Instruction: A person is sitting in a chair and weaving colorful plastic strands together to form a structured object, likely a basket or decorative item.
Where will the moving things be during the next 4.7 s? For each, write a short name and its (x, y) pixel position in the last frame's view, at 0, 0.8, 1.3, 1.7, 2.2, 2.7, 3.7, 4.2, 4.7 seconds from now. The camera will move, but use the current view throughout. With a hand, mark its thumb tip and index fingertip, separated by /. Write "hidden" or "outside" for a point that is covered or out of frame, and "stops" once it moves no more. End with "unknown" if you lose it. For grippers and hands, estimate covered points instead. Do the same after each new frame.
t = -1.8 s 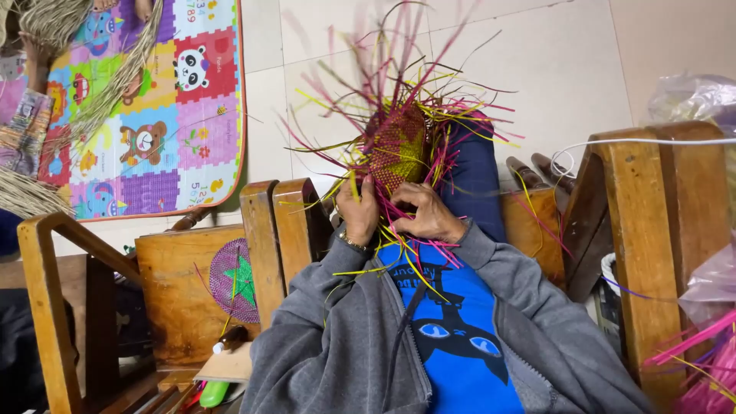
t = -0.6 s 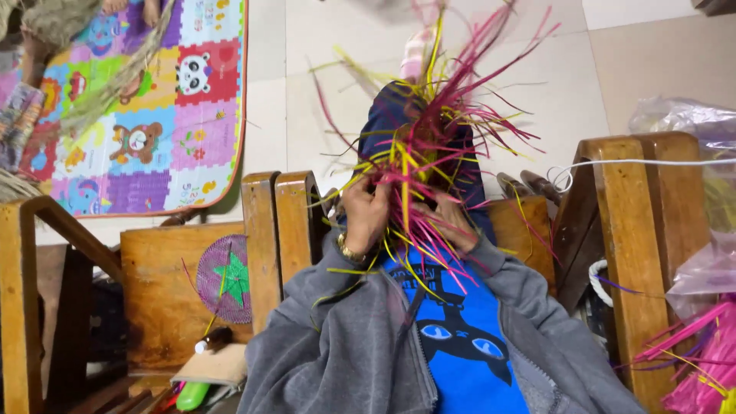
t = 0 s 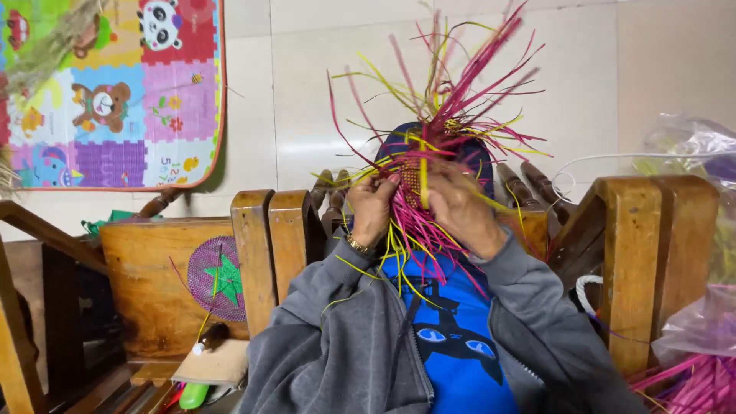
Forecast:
pink and yellow woven piece with loose strands: (421, 170) (436, 159) (434, 158) (432, 154) (433, 160) (435, 156) (436, 158) (435, 154) (437, 163)
left hand: (400, 176)/(395, 177) (394, 176)/(395, 177) (399, 182)/(405, 187) (400, 180)/(408, 181) (399, 188)/(408, 188) (401, 175)/(406, 173) (400, 178)/(411, 178) (407, 172)/(410, 177) (421, 167)/(423, 179)
right hand: (426, 192)/(417, 179) (390, 181)/(389, 183) (418, 172)/(410, 167) (399, 175)/(393, 171) (408, 182)/(407, 189) (407, 170)/(399, 163) (405, 176)/(402, 177) (407, 162)/(407, 161) (425, 193)/(433, 193)

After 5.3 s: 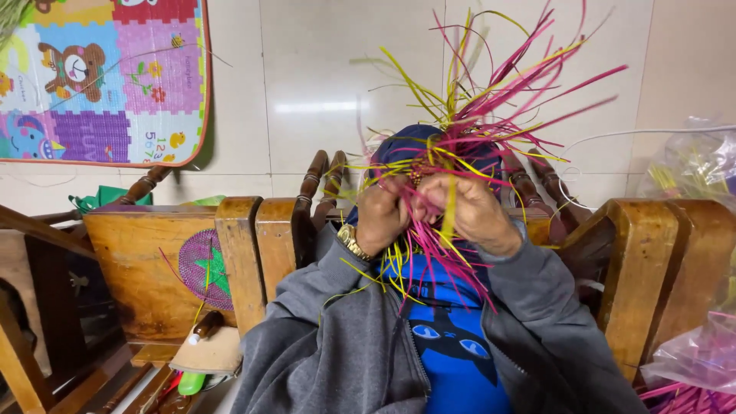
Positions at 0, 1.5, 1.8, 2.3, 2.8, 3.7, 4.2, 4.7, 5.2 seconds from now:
left hand: (408, 190)/(409, 182) (405, 185)/(403, 177) (405, 180)/(401, 175) (407, 180)/(408, 176) (408, 175)/(408, 179) (398, 179)/(399, 189) (391, 182)/(400, 186) (397, 180)/(403, 180) (401, 178)/(406, 179)
right hand: (425, 192)/(419, 199) (410, 186)/(401, 177) (413, 173)/(405, 166) (420, 153)/(425, 156) (408, 181)/(415, 187) (393, 178)/(389, 175) (406, 188)/(401, 190) (398, 174)/(401, 172) (407, 178)/(407, 171)

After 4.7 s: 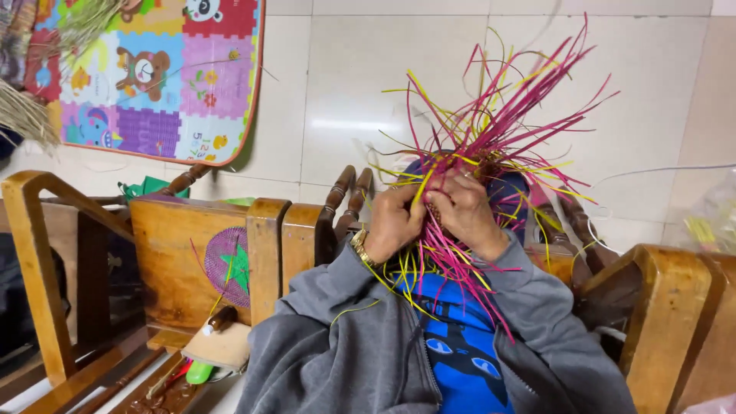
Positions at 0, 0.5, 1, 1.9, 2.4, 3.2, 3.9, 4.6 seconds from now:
right hand: (423, 192)/(426, 191) (432, 198)/(433, 190) (437, 196)/(432, 192) (439, 189)/(436, 186) (442, 213)/(436, 217) (409, 223)/(413, 216) (429, 197)/(424, 194) (429, 218)/(432, 215)

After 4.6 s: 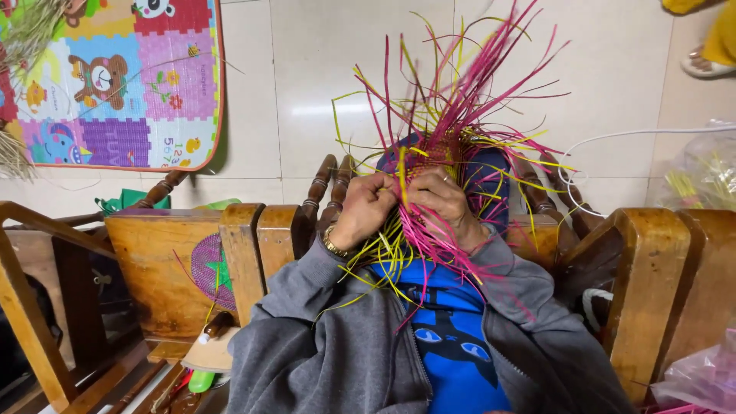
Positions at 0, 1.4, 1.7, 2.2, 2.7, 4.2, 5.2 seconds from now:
pink and yellow woven piece with loose strands: (432, 170) (437, 170) (435, 168) (437, 175) (445, 173) stops
left hand: (393, 191)/(400, 192) (399, 197)/(410, 188) (395, 186)/(403, 190) (401, 185)/(406, 179) (407, 186)/(409, 183) (408, 183)/(413, 183) (413, 171)/(415, 173)
right hand: (403, 208)/(407, 204) (402, 194)/(398, 191) (412, 201)/(404, 203) (411, 179)/(410, 176) (413, 180)/(411, 182) (416, 191)/(416, 195) (419, 183)/(419, 179)

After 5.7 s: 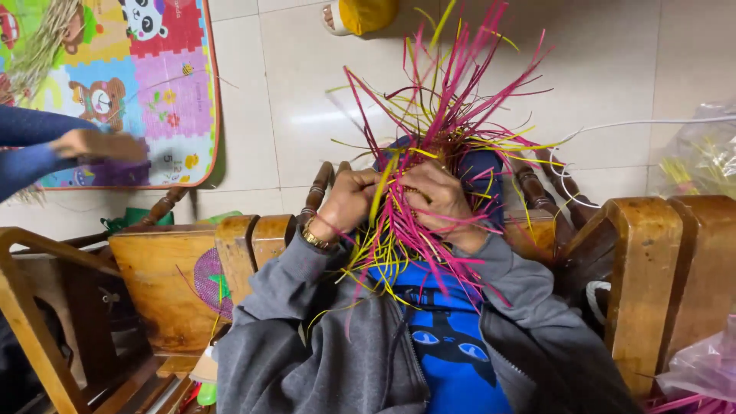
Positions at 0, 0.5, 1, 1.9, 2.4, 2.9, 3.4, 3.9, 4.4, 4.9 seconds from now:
left hand: (388, 185)/(393, 190) (383, 187)/(383, 188) (390, 195)/(394, 190) (398, 186)/(401, 181) (400, 185)/(408, 179) (402, 181)/(404, 187) (405, 182)/(414, 173) (407, 179)/(404, 180) (408, 188)/(415, 174) (392, 180)/(391, 185)
right hand: (403, 186)/(399, 185) (392, 186)/(394, 191) (390, 185)/(396, 193) (407, 180)/(405, 182) (402, 186)/(400, 186) (412, 195)/(404, 197) (423, 175)/(418, 174) (397, 226)/(391, 223) (418, 184)/(412, 181) (366, 229)/(372, 228)

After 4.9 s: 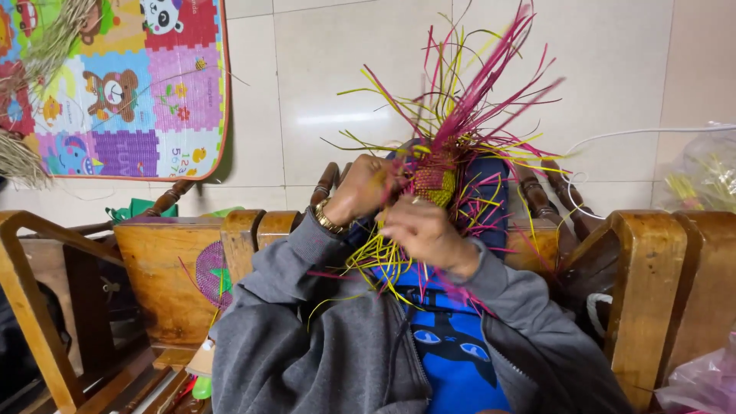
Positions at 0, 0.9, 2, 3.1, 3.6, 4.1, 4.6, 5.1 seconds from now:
pink and yellow woven piece with loose strands: (432, 181) (430, 179) (437, 173) (441, 168) (442, 174) (446, 171) (443, 176) (436, 187)
left hand: (400, 181)/(399, 185) (395, 184)/(400, 186) (400, 176)/(407, 182) (404, 183)/(408, 186) (410, 184)/(417, 184) (423, 181)/(423, 180) (417, 174)/(413, 188) (410, 178)/(420, 179)
right hand: (373, 226)/(379, 226) (415, 169)/(414, 172) (415, 196)/(416, 192) (413, 192)/(407, 196) (418, 170)/(420, 168) (425, 169)/(420, 171) (421, 195)/(417, 197) (406, 218)/(411, 209)

